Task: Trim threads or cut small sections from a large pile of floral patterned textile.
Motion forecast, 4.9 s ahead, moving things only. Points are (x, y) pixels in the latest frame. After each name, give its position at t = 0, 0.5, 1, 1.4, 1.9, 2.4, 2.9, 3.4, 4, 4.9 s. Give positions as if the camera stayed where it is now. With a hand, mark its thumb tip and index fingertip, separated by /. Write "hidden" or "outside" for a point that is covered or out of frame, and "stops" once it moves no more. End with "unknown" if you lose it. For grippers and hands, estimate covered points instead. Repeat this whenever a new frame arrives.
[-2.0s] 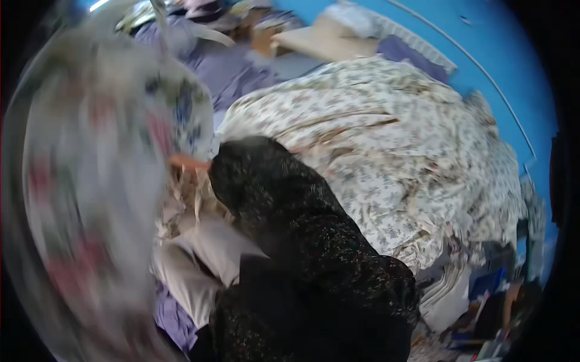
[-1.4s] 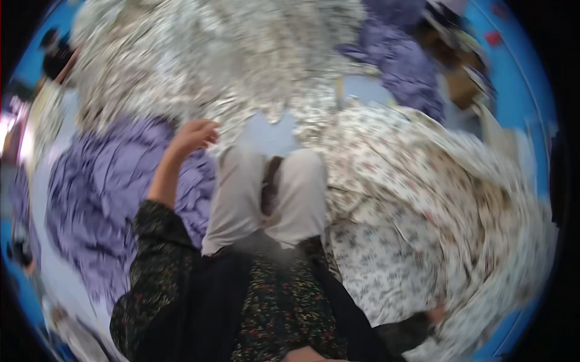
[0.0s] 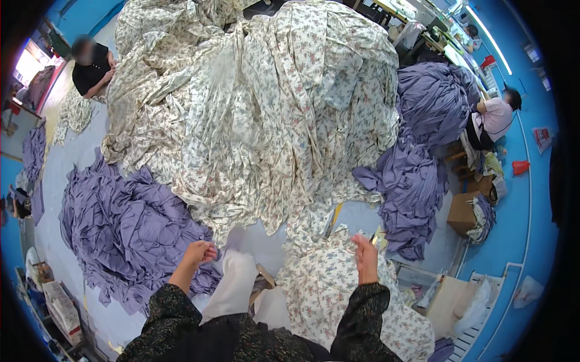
black thread snips: (372, 240) (364, 133) (347, 64) (331, 69) (347, 139) (357, 238) hidden hidden hidden (361, 306)
blue and pink floral cover with ties: (304, 91) (304, 91) (302, 70) (296, 69) (287, 126) (262, 150) (293, 113) (322, 79) (303, 139) (280, 213)
left hand: (211, 241)/(215, 245) (288, 109)/(279, 109) (307, 77)/(285, 68) (283, 77)/(278, 76) (253, 183)/(250, 175) (195, 275)/(192, 267) (189, 205)/(190, 206) (279, 98)/(277, 103) (275, 152)/(276, 147) (250, 244)/(241, 248)
right hand: (361, 236)/(357, 236) (360, 110)/(358, 113) (336, 62)/(342, 63) (318, 67)/(321, 64) (299, 199)/(302, 193) (347, 240)/(352, 250) (382, 85)/(378, 92) (361, 49)/(359, 50) (297, 193)/(297, 191) (352, 303)/(350, 307)

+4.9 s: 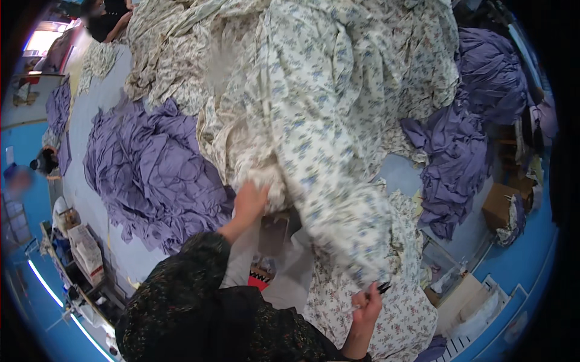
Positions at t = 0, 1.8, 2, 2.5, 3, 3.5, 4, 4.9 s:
black thread snips: (382, 289) hidden hidden hidden (348, 269) hidden hidden (268, 279)
blue and pink floral cover with ties: (313, 154) (257, 241) (242, 251) (265, 188) (280, 213) (290, 215) (275, 209) (274, 209)
left hand: (270, 188)/(259, 191) (103, 255)/(93, 254) (144, 277)/(136, 283) (222, 253)/(219, 247) (262, 271)/(257, 263) (259, 257)/(262, 252) (256, 278)/(256, 277) (253, 274)/(255, 276)
right hand: (373, 282)/(369, 286) outside (364, 336)/(369, 330) (321, 265)/(330, 251) (340, 264)/(341, 260) (368, 279)/(374, 278) (280, 272)/(286, 264) (259, 279)/(261, 276)

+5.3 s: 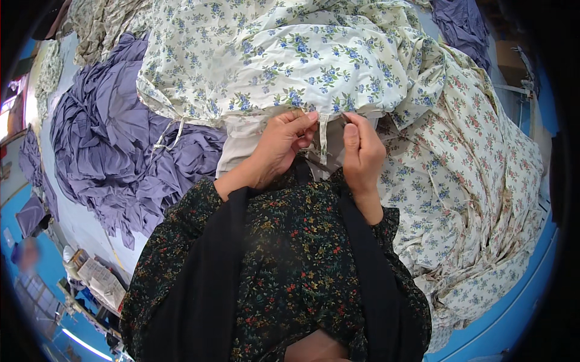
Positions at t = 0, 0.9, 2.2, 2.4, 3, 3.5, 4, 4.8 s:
black thread snips: (346, 119) (343, 128) (331, 127) (330, 127) (329, 124) (343, 139) (336, 129) (324, 111)
blue and pink floral cover with ties: (295, 63) (295, 64) (293, 64) (292, 64) (292, 64) (292, 64) (289, 62) (281, 59)
left hand: (313, 113)/(312, 123) (312, 114)/(315, 124) (313, 116)/(313, 126) (313, 116)/(314, 127) (311, 118)/(316, 127) (319, 129)/(319, 136) (313, 112)/(313, 112) (311, 108)/(313, 106)
right hand: (348, 125)/(350, 120) (336, 126)/(347, 121) (328, 130)/(338, 123) (330, 129)/(338, 123) (332, 123)/(336, 118) (329, 138)/(330, 130) (380, 104)/(369, 91) (324, 116)/(332, 106)

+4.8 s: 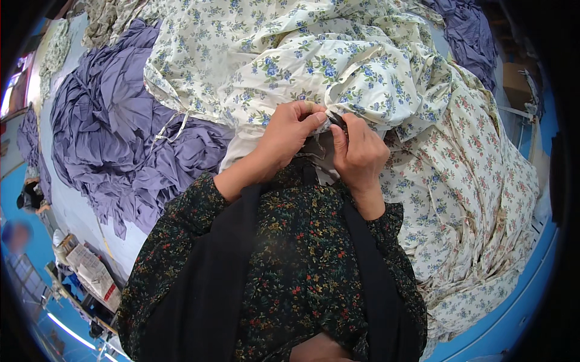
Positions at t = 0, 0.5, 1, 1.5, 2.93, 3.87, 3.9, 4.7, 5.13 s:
black thread snips: (338, 120) (352, 120) (354, 116) (344, 123) (347, 125) (368, 124) (369, 123) (361, 137) (369, 135)
blue and pink floral cover with ties: (299, 63) (301, 63) (303, 63) (301, 63) (302, 62) (309, 42) (310, 40) (313, 49) (314, 54)
left hand: (324, 116)/(325, 113) (325, 118)/(326, 116) (332, 115)/(330, 113) (329, 118)/(327, 117) (324, 119)/(328, 116) (304, 34)/(322, 54) (305, 31)/(323, 50) (316, 74)/(331, 81) (341, 131)/(352, 126)
right hand: (338, 125)/(346, 116) (347, 123)/(355, 121) (342, 117)/(339, 115) (339, 126)/(348, 117) (342, 125)/(351, 120) (349, 125)/(344, 124) (350, 126)/(345, 125) (347, 138)/(342, 137) (358, 139)/(346, 143)

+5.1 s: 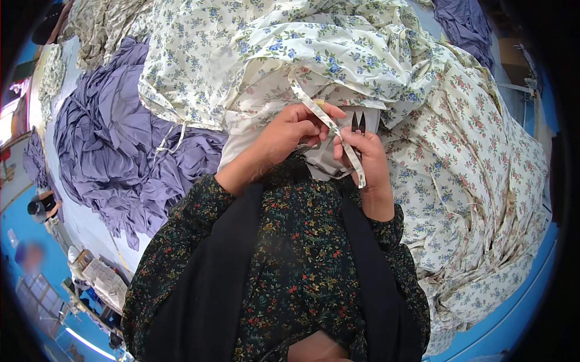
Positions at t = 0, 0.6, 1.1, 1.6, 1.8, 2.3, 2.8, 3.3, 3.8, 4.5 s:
black thread snips: (358, 127) (338, 128) (352, 139) (363, 128) (359, 126) (359, 149) (323, 119) (332, 131) (324, 131) (323, 127)
blue and pink floral cover with ties: (290, 52) (288, 54) (288, 55) (288, 57) (289, 56) (287, 57) (281, 59) (278, 64) stops
left hand: (326, 126)/(338, 120) (323, 119)/(324, 122) (311, 105)/(313, 110) (316, 110)/(313, 115) (315, 110)/(312, 114) (306, 101)/(309, 109) (295, 133)/(293, 147) (295, 115)/(303, 124) (300, 120)/(307, 126) (301, 123)/(307, 128)
right hand: (346, 132)/(335, 137) (339, 128)/(340, 123) (339, 132)/(335, 132) (354, 131)/(345, 131) (352, 130)/(343, 129) (351, 137)/(351, 133) (310, 124)/(307, 129) (328, 133)/(336, 129) (324, 132)/(331, 131) (324, 128)/(331, 126)

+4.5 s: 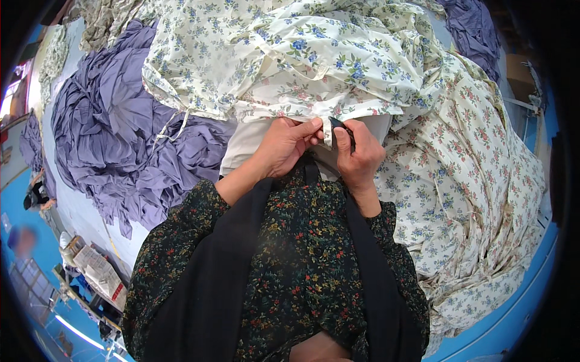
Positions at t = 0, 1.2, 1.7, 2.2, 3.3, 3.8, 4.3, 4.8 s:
black thread snips: (339, 126) (348, 125) (369, 138) (352, 130) (359, 131) (338, 124) (337, 126) (348, 129)
left hand: (316, 119)/(322, 125) (326, 129)/(328, 133) (327, 126)/(331, 135) (322, 144)/(323, 149) (320, 107)/(319, 116) (319, 107)/(317, 120) (319, 109)/(319, 121) (311, 102)/(319, 109)
right hand: (340, 127)/(347, 126) (336, 130)/(336, 134) (359, 141)/(357, 139) (338, 133)/(340, 139) (350, 129)/(355, 126) (340, 128)/(347, 126) (338, 127)/(343, 125) (347, 148)/(344, 149)

